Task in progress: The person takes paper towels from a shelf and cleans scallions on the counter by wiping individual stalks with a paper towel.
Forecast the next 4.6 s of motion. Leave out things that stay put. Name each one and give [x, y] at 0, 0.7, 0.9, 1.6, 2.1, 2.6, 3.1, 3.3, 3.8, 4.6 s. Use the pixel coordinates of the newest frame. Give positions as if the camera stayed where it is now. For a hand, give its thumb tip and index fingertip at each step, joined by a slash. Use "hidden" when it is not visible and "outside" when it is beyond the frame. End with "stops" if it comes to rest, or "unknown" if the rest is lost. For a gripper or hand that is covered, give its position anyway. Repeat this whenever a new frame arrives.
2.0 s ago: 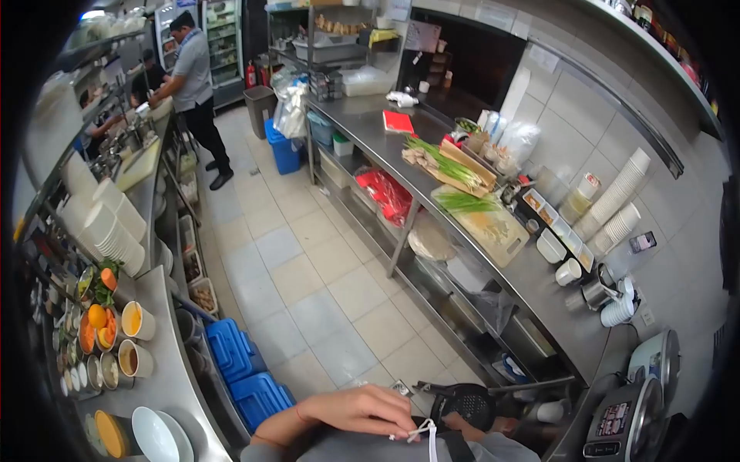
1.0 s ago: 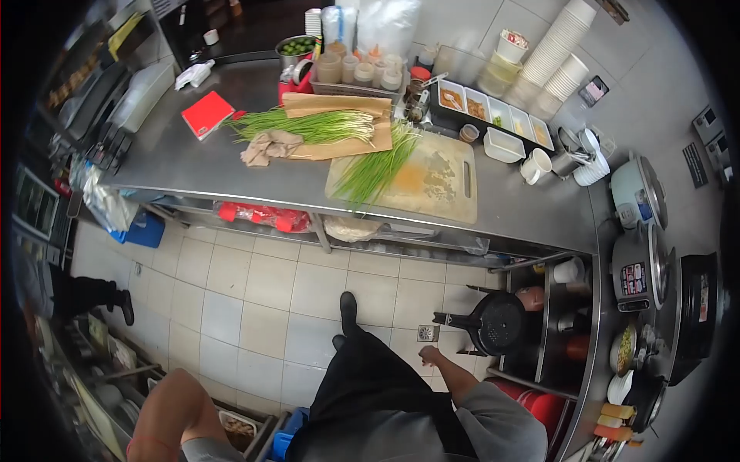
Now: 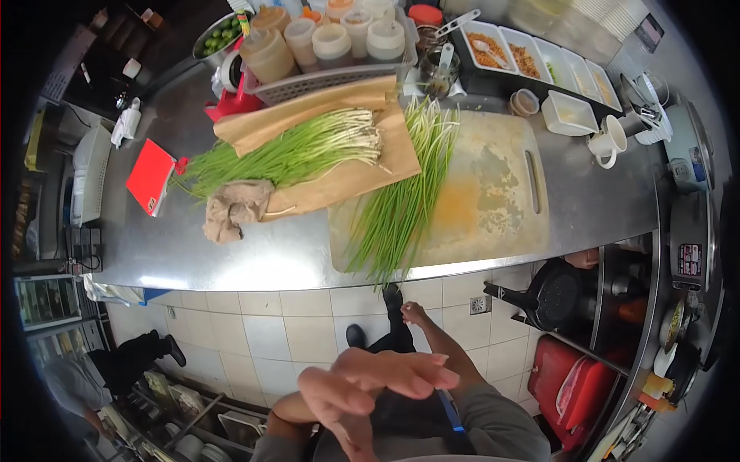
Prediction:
red notebook: [150, 177] [150, 177] [150, 177] [150, 177] [150, 177] [141, 206] [171, 279] [252, 347] [437, 287] hidden
left hand: outside/[342, 383] [301, 288]/[316, 262] [304, 285]/[319, 260] [313, 294]/[324, 255] [279, 258]/[265, 226] [158, 231]/[145, 220] [180, 310]/[178, 300] [251, 360]/[243, 352] [371, 285]/[380, 273] [355, 285]/[358, 273]
right hand: [398, 307]/[400, 308] [407, 262]/[403, 262] [408, 241]/[403, 240] [412, 228]/[408, 226] [410, 279]/[408, 278] [427, 365]/[428, 366] [261, 341]/[260, 307] [268, 371]/[264, 328] [434, 298]/[427, 283] [405, 263]/[405, 253]

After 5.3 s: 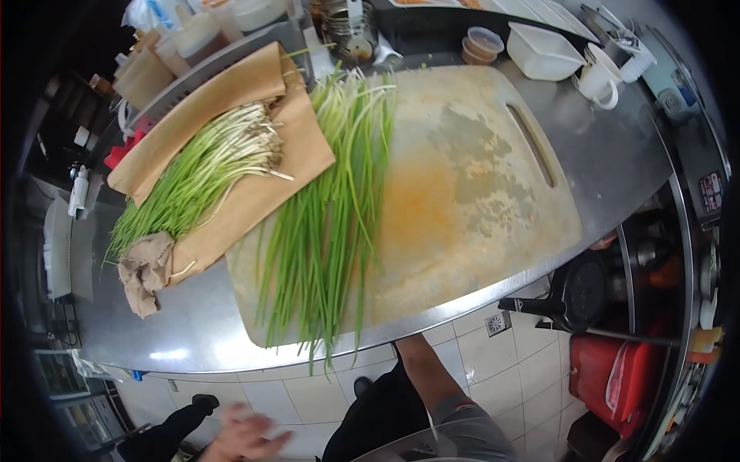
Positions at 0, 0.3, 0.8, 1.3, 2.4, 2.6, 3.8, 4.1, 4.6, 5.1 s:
crumpled beige cloth: [145, 271] [145, 271] [145, 271] [145, 271] [59, 265] [46, 195] [117, 167] stops
brown wrapping paper: [225, 167] [225, 167] [225, 167] [225, 167] [225, 167] [225, 167] [225, 167] [223, 182] [156, 232] [90, 256]
large bunch of scallions: [202, 176] [202, 176] [202, 176] [202, 176] [202, 176] [202, 176] [202, 176] [199, 207] [161, 253] [116, 268]
left hand: [282, 432]/[287, 427] [202, 373]/[197, 340] [193, 359]/[201, 346] [193, 398]/[183, 343] unknown
right hand: [380, 314]/[384, 300] [379, 324]/[384, 310] [376, 323]/[383, 308] [392, 364]/[396, 350] [69, 337]/[80, 316] [106, 359]/[116, 344] [190, 268]/[202, 256] [178, 245]/[191, 234] [141, 290]/[148, 285] [98, 351]/[114, 355]

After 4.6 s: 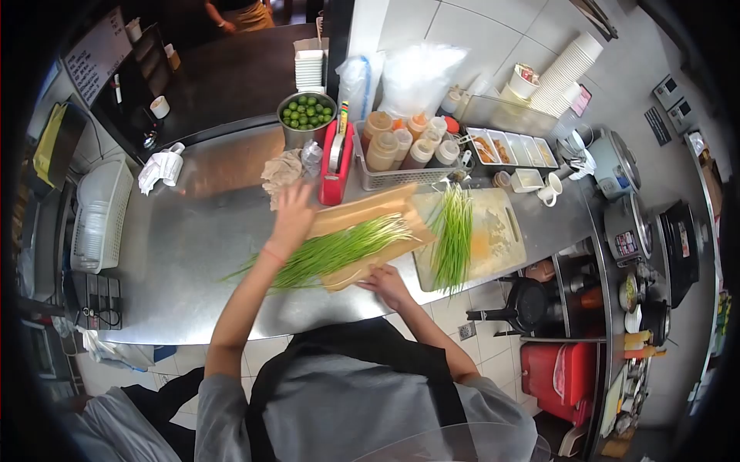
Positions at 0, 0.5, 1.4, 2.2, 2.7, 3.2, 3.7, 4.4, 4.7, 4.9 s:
brown wrapping paper: [368, 237] [318, 240] [293, 237] stops
large bunch of scallions: [335, 248] [293, 252] [277, 254] stops
left hand: [314, 212]/[311, 210] [258, 236]/[257, 221] [46, 249]/[42, 247] unknown
right hand: [371, 266]/[364, 265] [314, 309]/[309, 314] [153, 322]/[153, 320] [150, 314]/[149, 312] [143, 314]/[144, 312] [141, 313]/[142, 311] [142, 312]/[143, 310] [147, 310]/[146, 306] [129, 291]/[127, 282] [126, 285]/[124, 275]

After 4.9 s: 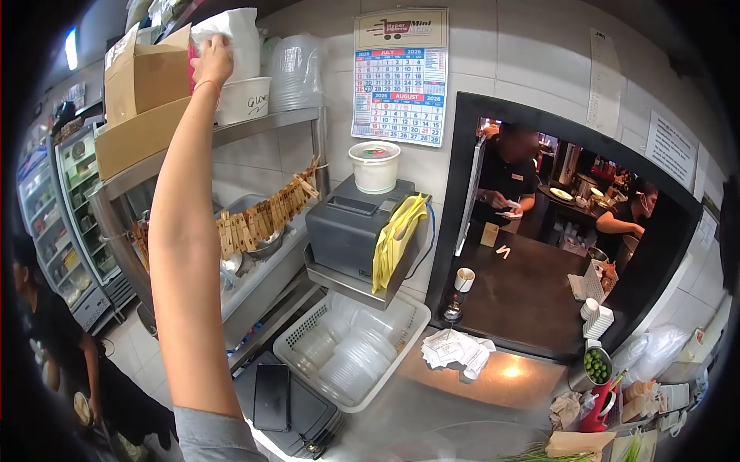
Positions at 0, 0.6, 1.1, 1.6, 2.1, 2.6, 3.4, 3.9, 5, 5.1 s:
clear tub of paper towels: [228, 46] [317, 130] [420, 414] [428, 429] [416, 431] [411, 440] [419, 411] [297, 103] [205, 59] [205, 59]
white paper towel sheet: hidden hidden hidden hidden hidden [377, 461] [301, 453] [208, 447] [232, 458] outside
left hand: [232, 52]/[225, 40] [297, 126]/[294, 106] [416, 459]/[422, 452] [408, 458]/[387, 445] [389, 452]/[383, 448] outside/[359, 460] [271, 413]/[274, 403] [182, 405]/[190, 402] [223, 441]/[221, 436] [253, 456]/[250, 451]
right hand: [382, 445]/[384, 434] [405, 457]/[411, 433] [430, 455]/[445, 433] [432, 458]/[442, 439] outside/[436, 444] outside/[437, 451] [430, 449]/[440, 439] [299, 98]/[326, 87] [202, 407]/[175, 362] outside/[254, 448]

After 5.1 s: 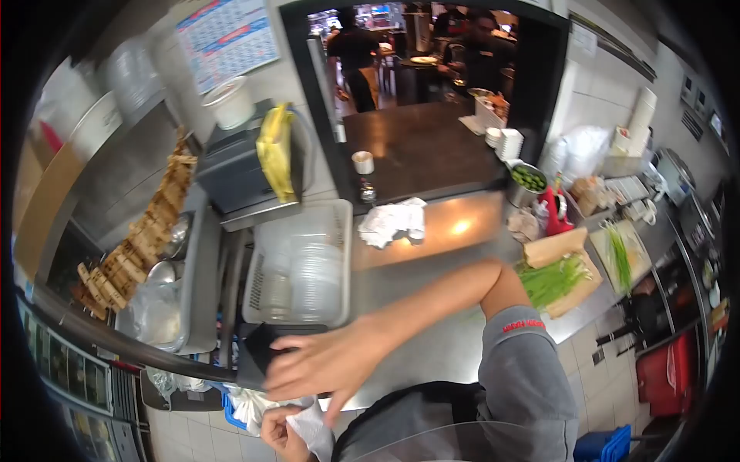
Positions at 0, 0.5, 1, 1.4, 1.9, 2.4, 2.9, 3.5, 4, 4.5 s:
brown wrapping paper: [560, 273] [560, 273] [560, 273] [565, 271] [580, 274] [577, 278] [579, 278] [576, 285] [581, 272] [580, 270]
large bunch of scallions: [549, 282] [549, 282] [549, 282] [550, 282] [581, 279] [587, 275] [598, 271] [604, 275] [632, 259] [632, 259]
white paper towel sheet: [311, 431] [550, 312] [603, 308] [597, 294] [607, 295] [608, 274] [605, 298] [606, 283] [614, 263] [594, 259]
left hand: [291, 413]/[286, 412] [546, 303]/[550, 300] [572, 306]/[570, 303] [565, 307]/[564, 304] [576, 269]/[579, 260] [569, 257]/[571, 246] [574, 260]/[582, 248] [570, 266]/[577, 252] [574, 240]/[577, 235] [571, 257]/[575, 251]
right hand: [330, 421]/[277, 396] [558, 314]/[559, 305] [598, 306]/[599, 303] [598, 296]/[596, 290] [607, 295]/[605, 290] [611, 274]/[607, 270] [606, 300]/[602, 292] [609, 283]/[605, 278] [598, 255]/[593, 247] [598, 259]/[591, 256]

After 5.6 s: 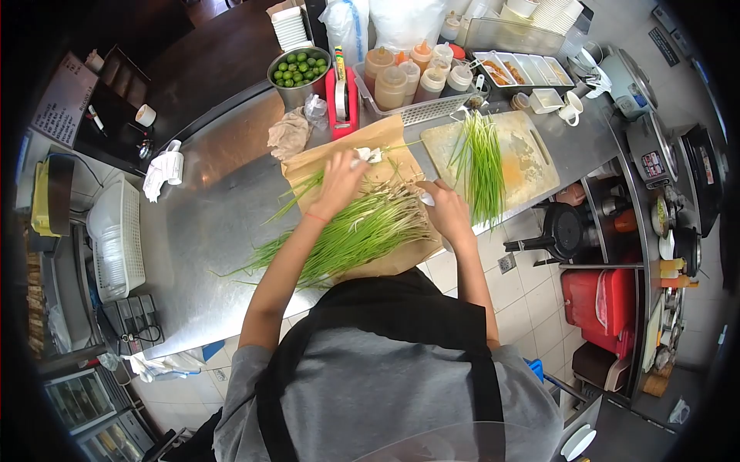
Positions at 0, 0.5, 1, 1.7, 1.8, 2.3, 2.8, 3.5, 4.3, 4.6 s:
white paper towel sheet: [427, 199] [432, 203] [434, 205] [413, 223] [398, 221] [365, 212] [367, 214] [376, 205] [396, 202] [385, 195]
single scallion stalk: hidden hidden [347, 170] [341, 181] [342, 181] [344, 180] [347, 182] [352, 183] [338, 181] [339, 182]
left hand: [357, 178]/[363, 171] [353, 180]/[352, 174] [347, 174]/[345, 173] [339, 189]/[338, 187] [338, 183]/[338, 182] [340, 183]/[341, 181] [344, 183]/[343, 179] [347, 191]/[347, 187] [323, 192]/[326, 188] [325, 192]/[327, 188]
right hand: [429, 203]/[422, 186] [431, 205]/[426, 189] [433, 208]/[429, 190] [395, 203]/[399, 194] [379, 197]/[378, 192] [351, 181]/[350, 181] [354, 184]/[354, 185] [367, 175]/[366, 175] [372, 173]/[375, 163] [367, 167]/[371, 162]

